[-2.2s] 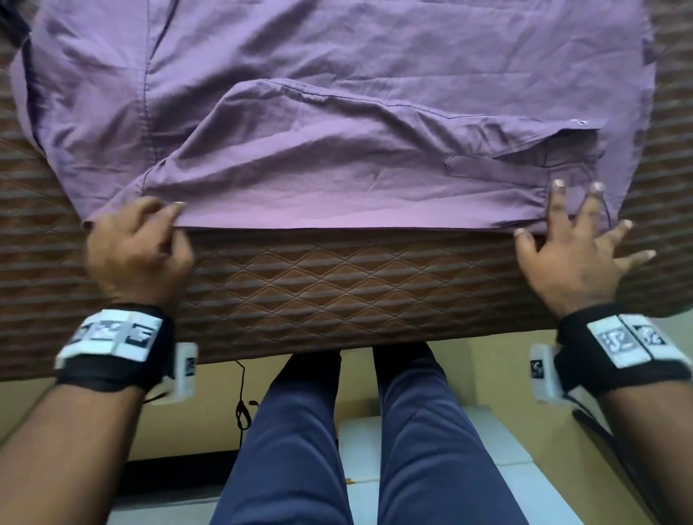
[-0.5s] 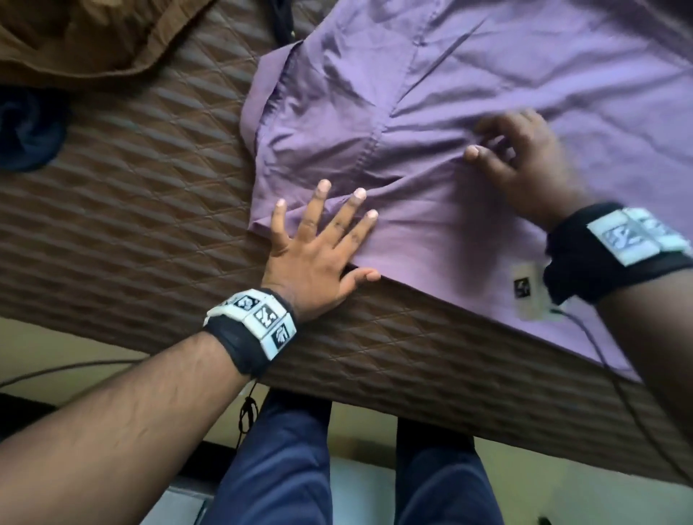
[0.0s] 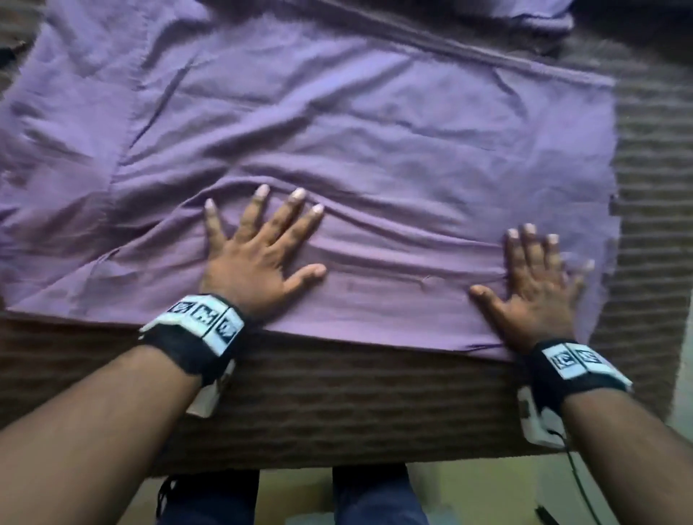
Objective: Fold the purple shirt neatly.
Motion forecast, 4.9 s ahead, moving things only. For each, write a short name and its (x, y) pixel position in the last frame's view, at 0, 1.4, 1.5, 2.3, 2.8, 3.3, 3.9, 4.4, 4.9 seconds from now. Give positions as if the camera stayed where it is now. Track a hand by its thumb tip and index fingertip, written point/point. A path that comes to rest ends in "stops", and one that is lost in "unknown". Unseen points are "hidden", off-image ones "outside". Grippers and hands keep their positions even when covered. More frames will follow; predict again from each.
purple button-up shirt: (325, 184) (340, 225) (336, 231) (294, 219) (337, 237) (343, 249) (336, 240) (405, 247) (414, 236)
left hand: (320, 269)/(313, 211) (226, 182)/(240, 174) (241, 202)/(252, 187) (51, 145)/(77, 132) (47, 93)/outside (13, 95)/(14, 51) (397, 197)/(399, 190) (441, 169)/(450, 144) (457, 161)/(461, 130)
right hand: (470, 288)/(504, 236) (563, 255)/(559, 258) (546, 267)/(547, 258) (395, 209)/(380, 200) (183, 271)/(211, 220) (184, 329)/(190, 252) (608, 207)/(640, 197) (591, 175)/(592, 180) (587, 243)/(616, 230)

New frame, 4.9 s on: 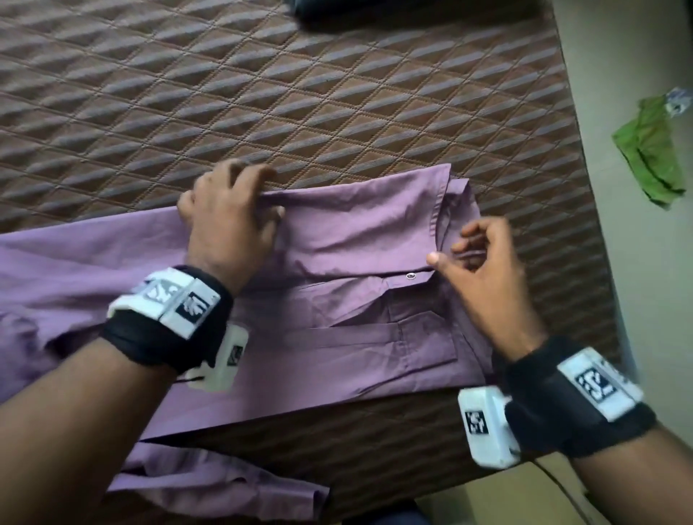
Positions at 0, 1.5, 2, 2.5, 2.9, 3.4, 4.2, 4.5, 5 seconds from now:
purple button-up shirt: (244, 303) (196, 306) (195, 311) (195, 311) (195, 311) (195, 311) (195, 311) (195, 311) (209, 298)
left hand: (276, 209)/(270, 178) (90, 319)/(109, 311) (170, 282)/(170, 236) (247, 268)/(243, 223) (198, 265)/(153, 221) (58, 281)/(47, 232) outside/(1, 303) outside outside
right hand: (432, 252)/(458, 230) (432, 238)/(431, 234) (164, 277)/(171, 235) (320, 207)/(346, 156) (391, 207)/(435, 166) (228, 260)/(250, 205) (23, 376)/(71, 293) (320, 247)/(398, 213) (89, 515)/(118, 445)

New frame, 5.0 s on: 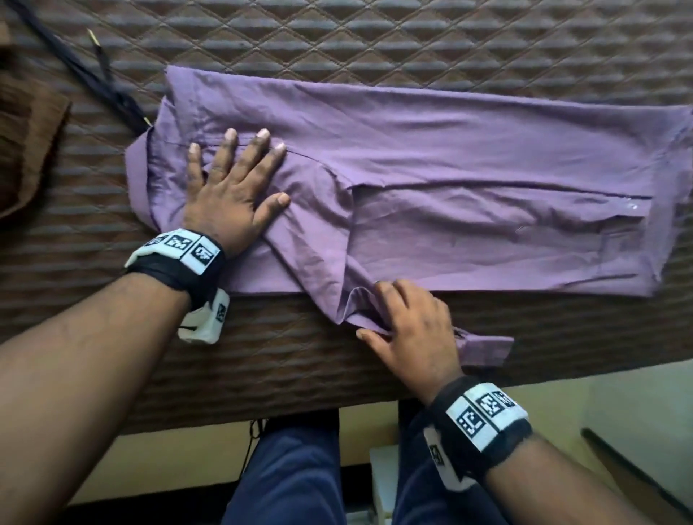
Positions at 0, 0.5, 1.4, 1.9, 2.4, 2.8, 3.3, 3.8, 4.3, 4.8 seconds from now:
purple button-up shirt: (412, 195) (409, 190) (415, 191) (444, 200) (425, 211) (427, 208) (406, 207) stops
left hand: (286, 197)/(277, 147) (270, 179)/(266, 135) (342, 263)/(358, 234) (436, 141)/(432, 135) (457, 105)/(426, 102) (469, 151)/(455, 112) (310, 125)/(244, 98) (340, 141)/(286, 92) (420, 169)/(378, 137) (549, 171)/(534, 130)
right hand: (360, 338)/(378, 292) (465, 323)/(485, 292) (500, 371)/(507, 378) (669, 219)/(660, 201) (641, 136)/(639, 134) (642, 133)/(650, 108) (467, 168)/(478, 123) (403, 173)/(423, 123) (486, 174)/(514, 119) (531, 178)/(534, 139)

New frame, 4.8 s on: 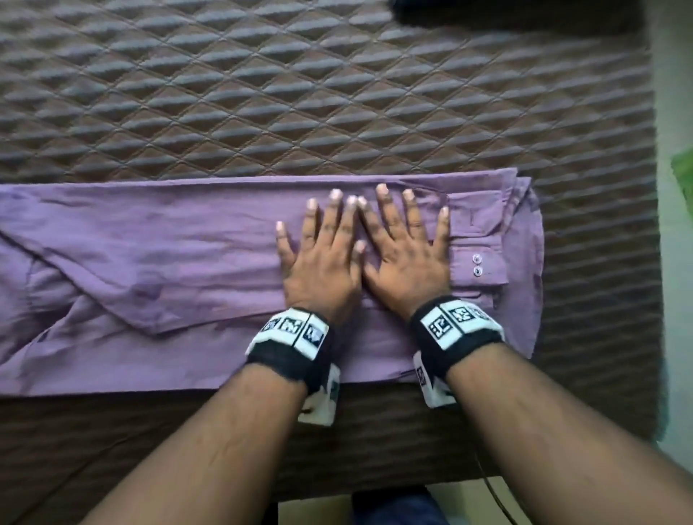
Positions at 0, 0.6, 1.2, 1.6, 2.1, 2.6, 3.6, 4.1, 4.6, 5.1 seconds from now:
purple button-up shirt: (254, 281) (254, 281) (275, 275) (248, 272) (179, 284) (219, 282) (213, 304) (200, 320) (32, 332) (50, 295)
left hand: (359, 249)/(349, 204) (163, 241)/(112, 204) (447, 302)/(427, 257) (332, 289)/(335, 266) (338, 301)/(310, 275) (385, 321)/(342, 282) (424, 345)/(342, 318) (395, 328)/(404, 322) (51, 376)/(10, 343) outside
right hand: (354, 254)/(363, 209) (361, 255)/(379, 198) (462, 270)/(478, 255) (427, 277)/(445, 229) (422, 276)/(405, 249) (365, 249)/(357, 193) (402, 232)/(365, 175) (421, 229)/(382, 220) outside/(74, 190) outside

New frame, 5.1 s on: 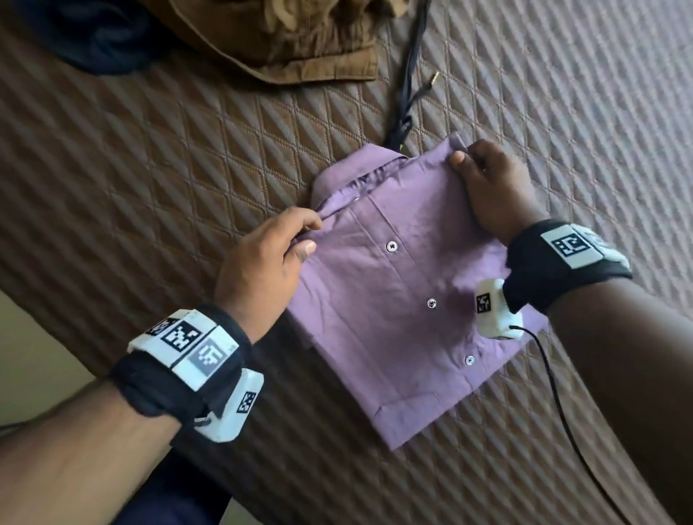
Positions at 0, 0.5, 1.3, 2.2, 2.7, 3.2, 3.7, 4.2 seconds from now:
purple button-up shirt: (406, 281) (386, 272) (400, 277) (400, 277) (400, 277) (400, 277) (400, 277) (418, 286)
left hand: (309, 244)/(315, 221) (309, 282)/(260, 250) (370, 280)/(347, 219) (347, 301)/(358, 250) (414, 314)/(430, 267) (441, 213)/(454, 161) (393, 258)/(412, 193) (306, 271)/(300, 272)
right hand: (456, 154)/(465, 173) (455, 197)/(476, 169) (438, 185)/(463, 139) (364, 362)/(422, 328) (436, 356)/(477, 333) (506, 329)/(546, 323) (466, 370)/(513, 356) (285, 296)/(323, 247)

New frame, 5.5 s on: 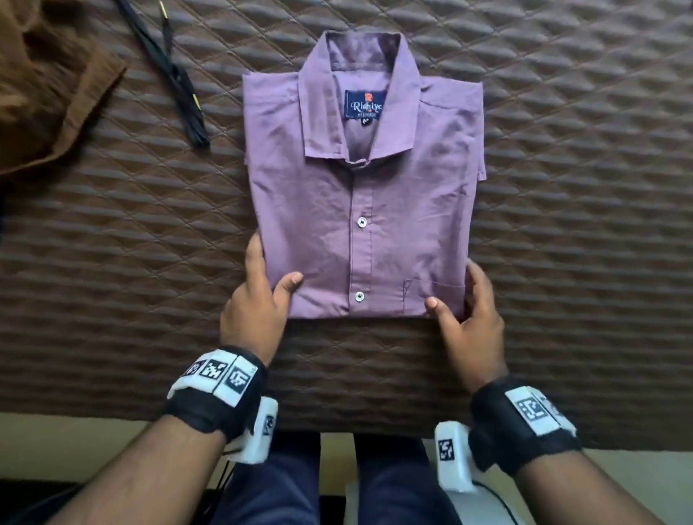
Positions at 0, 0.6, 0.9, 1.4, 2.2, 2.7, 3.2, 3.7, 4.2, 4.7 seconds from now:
purple button-up shirt: (363, 189) (362, 190) (362, 190) (364, 206) (365, 212) (363, 216) (361, 189) (361, 189) (360, 192) (544, 6)
left hand: (299, 271)/(255, 231) (340, 290)/(314, 241) (339, 320)/(322, 258) (328, 319)/(326, 304) (360, 321)/(358, 308) (298, 318)/(280, 290) (325, 304)/(289, 245) (331, 175)/(293, 125) (286, 160)/(278, 148) outside
right hand: (430, 298)/(465, 257) (420, 281)/(454, 232) (373, 319)/(385, 262) (352, 314)/(340, 284) (359, 278)/(351, 263) (407, 318)/(425, 311) (438, 294)/(456, 240) (401, 169)/(429, 121) (450, 154)/(453, 159) outside

